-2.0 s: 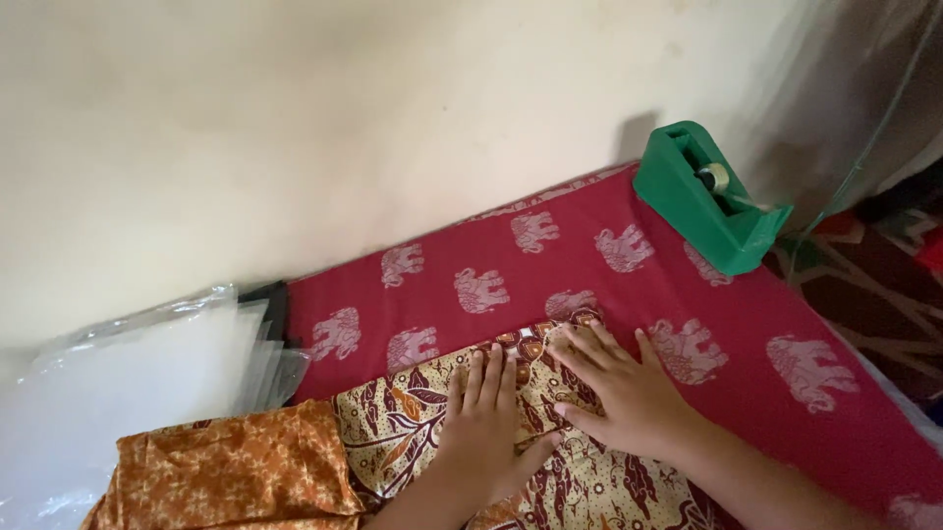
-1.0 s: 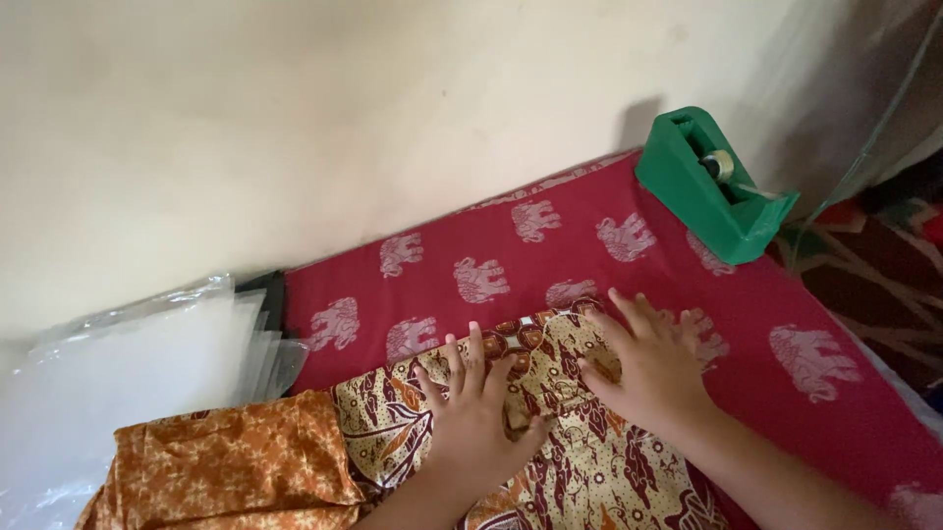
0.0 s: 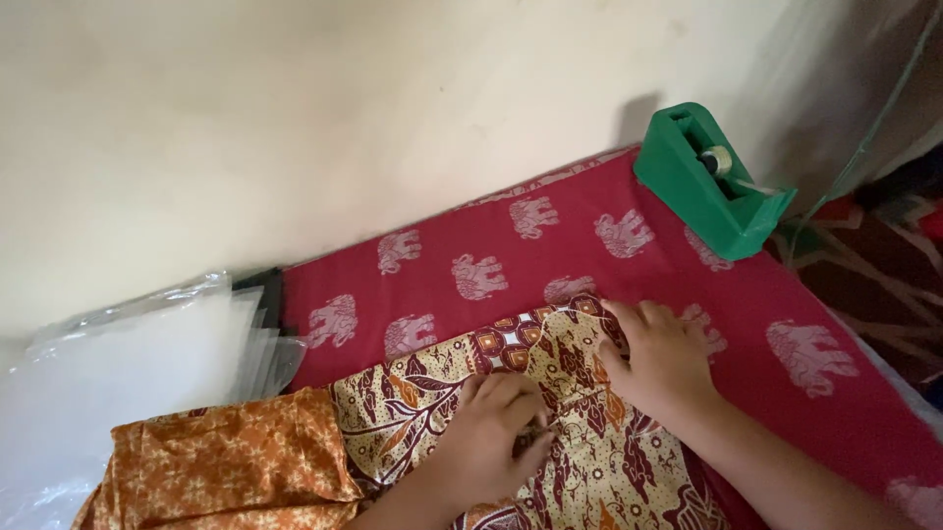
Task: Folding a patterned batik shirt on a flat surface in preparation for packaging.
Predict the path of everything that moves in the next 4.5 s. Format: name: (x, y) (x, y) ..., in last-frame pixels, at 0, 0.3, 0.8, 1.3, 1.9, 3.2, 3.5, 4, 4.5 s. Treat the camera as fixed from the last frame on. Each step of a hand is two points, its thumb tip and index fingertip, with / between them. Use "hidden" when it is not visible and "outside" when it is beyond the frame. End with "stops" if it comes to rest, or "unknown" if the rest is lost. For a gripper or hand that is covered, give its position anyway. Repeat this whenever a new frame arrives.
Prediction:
orange patterned batik shirt: (405, 437) (406, 436) (406, 435) (408, 440) (342, 484) (282, 512) (278, 513) (278, 510) (282, 504)
left hand: (548, 438)/(543, 424) (542, 426)/(538, 420) (541, 417)/(518, 356) (540, 416)/(514, 344) (449, 402)/(487, 385) outside outside (126, 527)/(113, 517) (151, 475)/(117, 471)
right hand: (605, 342)/(610, 297) (613, 338)/(613, 299) (618, 353)/(627, 339) (619, 384)/(627, 329) (466, 434)/(452, 328) outside/(427, 517) outside/(428, 520) outside/(432, 526) outside

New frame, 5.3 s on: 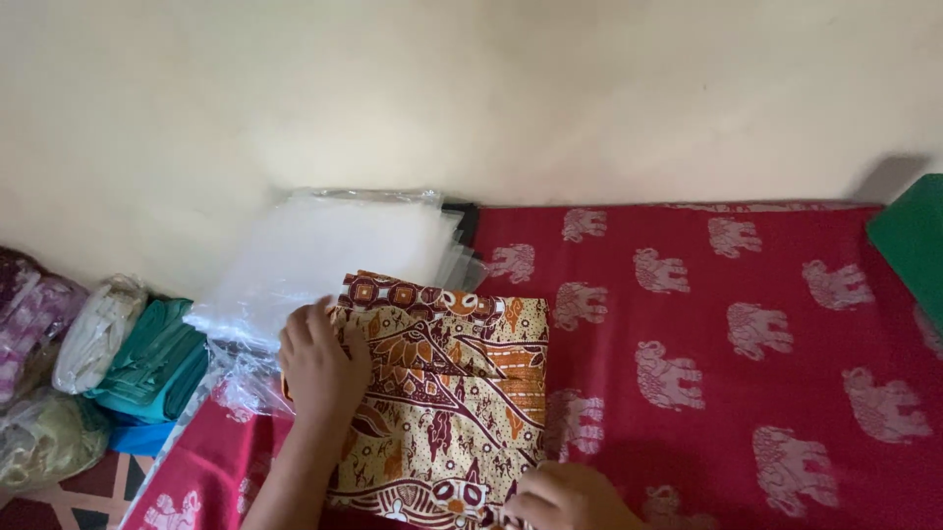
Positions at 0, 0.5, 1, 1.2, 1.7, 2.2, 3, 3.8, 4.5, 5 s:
orange patterned batik shirt: (435, 400) (439, 405) (441, 397) (440, 396) (434, 399) (440, 398) (753, 245) (701, 379) (717, 386) (693, 361)
left hand: (350, 328)/(331, 302) (423, 350)/(396, 309) (422, 351)/(393, 309) (423, 351)/(394, 309) (423, 350)/(394, 309) (424, 350)/(395, 306) (432, 342)/(427, 304) (359, 332)/(321, 302) (592, 311)/(574, 285) (581, 281)/(565, 287)
right hand: (509, 514)/(520, 515) (552, 390)/(543, 370) (536, 307)/(538, 314) (540, 311)/(548, 310) (530, 360)/(531, 360) (508, 391)/(514, 376) (811, 193)/(841, 112) (721, 496)/(663, 471) (830, 320)/(832, 315) (806, 311)/(816, 308)

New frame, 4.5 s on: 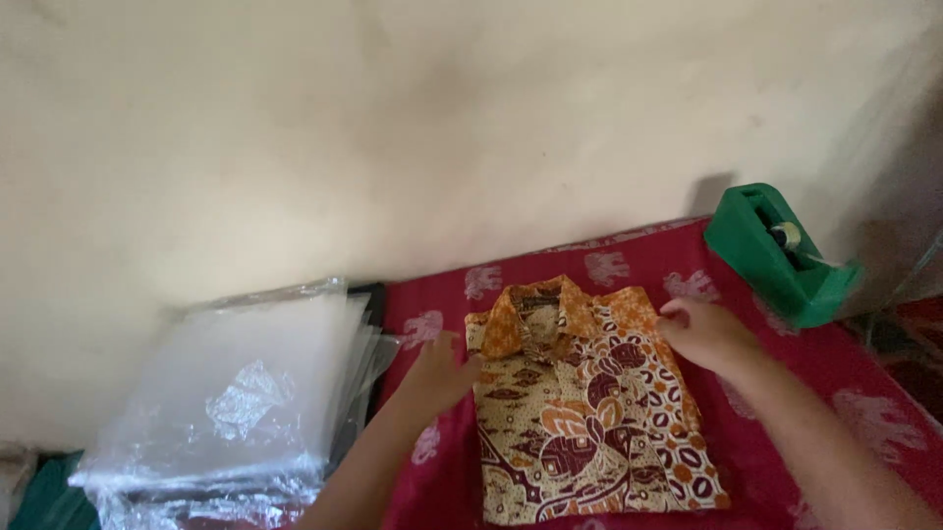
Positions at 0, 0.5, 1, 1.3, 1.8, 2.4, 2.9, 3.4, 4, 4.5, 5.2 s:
orange patterned batik shirt: (589, 405) (573, 386) (575, 391) (579, 389) (580, 387) (579, 397) (579, 398) (579, 396) (584, 403) (582, 398) (576, 402)
left hand: (472, 364)/(456, 342) (467, 335)/(457, 344) (471, 343)/(466, 364) (484, 366)/(470, 380) (491, 391)/(470, 412) (490, 406)/(474, 423) (485, 409)/(468, 424) (487, 401)/(472, 420) (474, 335)/(469, 337) (476, 324)/(469, 317) (542, 348)/(532, 331)
right hand: (657, 326)/(661, 320) (642, 322)/(652, 317) (637, 327)/(653, 328) (675, 380)/(680, 380) (677, 390)/(686, 390) (691, 400)/(693, 406) (701, 441)/(708, 443) (711, 452)/(721, 450) (656, 322)/(664, 320) (634, 316)/(646, 297) (567, 341)/(558, 326)

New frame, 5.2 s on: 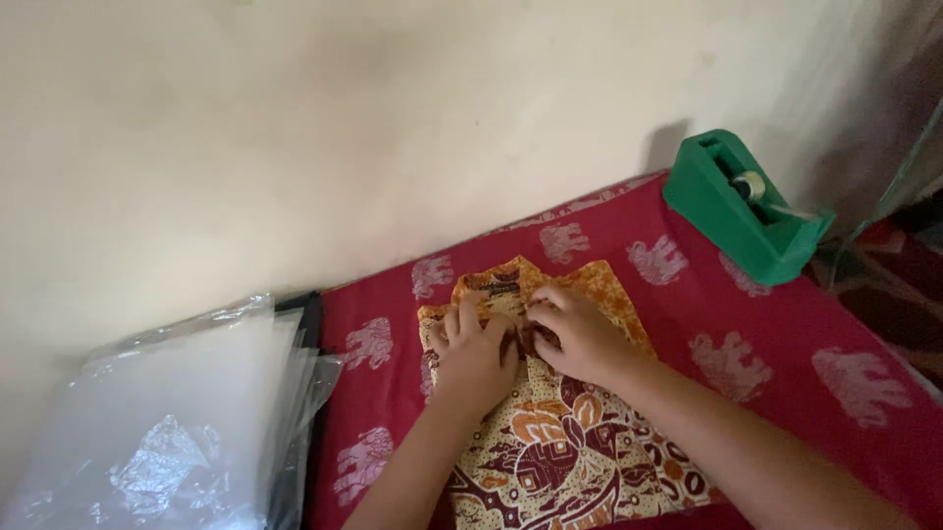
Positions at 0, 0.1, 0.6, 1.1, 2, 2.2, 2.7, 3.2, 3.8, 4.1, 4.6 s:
orange patterned batik shirt: (557, 403) (556, 402) (554, 394) (545, 385) (538, 374) stops
left hand: (513, 348)/(501, 329) (514, 343)/(504, 330) (518, 346)/(515, 318) (517, 350)/(495, 309) (520, 357)/(517, 326) (521, 356)/(520, 331) (523, 354)/(524, 340) (524, 358)/(519, 346) (524, 357)/(519, 345) (524, 357)/(520, 344) (497, 348)/(475, 309)

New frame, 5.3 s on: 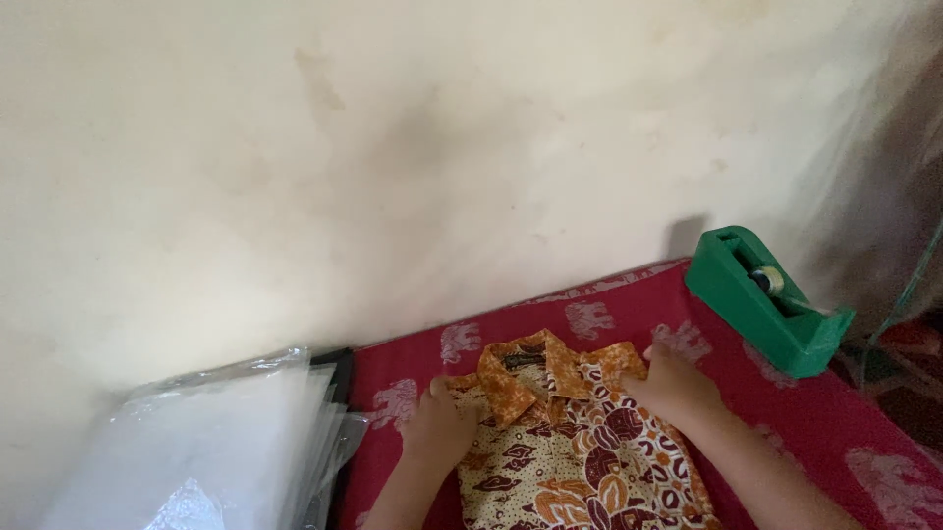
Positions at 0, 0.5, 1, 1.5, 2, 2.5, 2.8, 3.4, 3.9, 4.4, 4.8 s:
orange patterned batik shirt: (572, 446) (570, 447) (569, 450) (572, 450) (591, 404) (614, 390) (635, 367) (656, 355) (659, 363) (658, 364) (650, 359)
left hand: (475, 410)/(440, 382) (468, 403)/(444, 391) (471, 414)/(432, 386) (468, 466)/(484, 458) (485, 412)/(493, 360) (520, 408)/(525, 358) (552, 375)/(552, 329) (573, 358)/(566, 315) (581, 365)/(578, 338) (619, 383)/(591, 349) (574, 424)/(551, 378)
right hand: (626, 382)/(653, 364) (621, 391)/(623, 385) (635, 417)/(630, 386) (664, 434)/(628, 420) (662, 352)/(652, 356) (685, 335)/(668, 336) (702, 319)/(691, 319) (702, 325)/(699, 299) (706, 328)/(709, 315) (642, 350)/(654, 312) (782, 298)/(861, 275)

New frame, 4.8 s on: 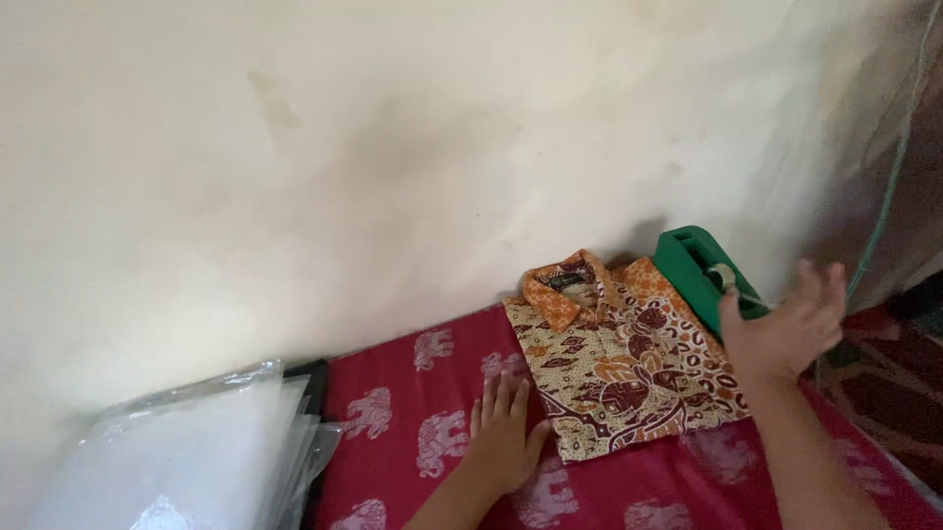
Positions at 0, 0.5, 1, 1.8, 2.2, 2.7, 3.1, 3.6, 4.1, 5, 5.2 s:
green tape dispenser: (709, 284) (721, 285) (723, 288) (786, 257) (748, 252) (564, 261) (408, 313) (372, 344) (342, 343) (338, 347) (333, 361)
left hand: (546, 421)/(524, 378) (539, 440)/(514, 394) (537, 443)/(514, 398) (560, 447)/(529, 390) (609, 453)/(565, 387) (474, 508)/(453, 448) (442, 505)/(420, 453) (392, 467)/(385, 447) (361, 473)/(357, 455) (359, 468)/(354, 463) (383, 470)/(377, 460)
right hand: (736, 290)/(804, 266) (735, 315)/(806, 298) (737, 315)/(783, 314) (795, 290)/(840, 286) (754, 282)/(803, 281) (597, 285)/(619, 264) (438, 328)/(461, 301) (379, 368)/(412, 335) (337, 384)/(374, 351) (323, 400)/(356, 364) (326, 403)/(363, 358)

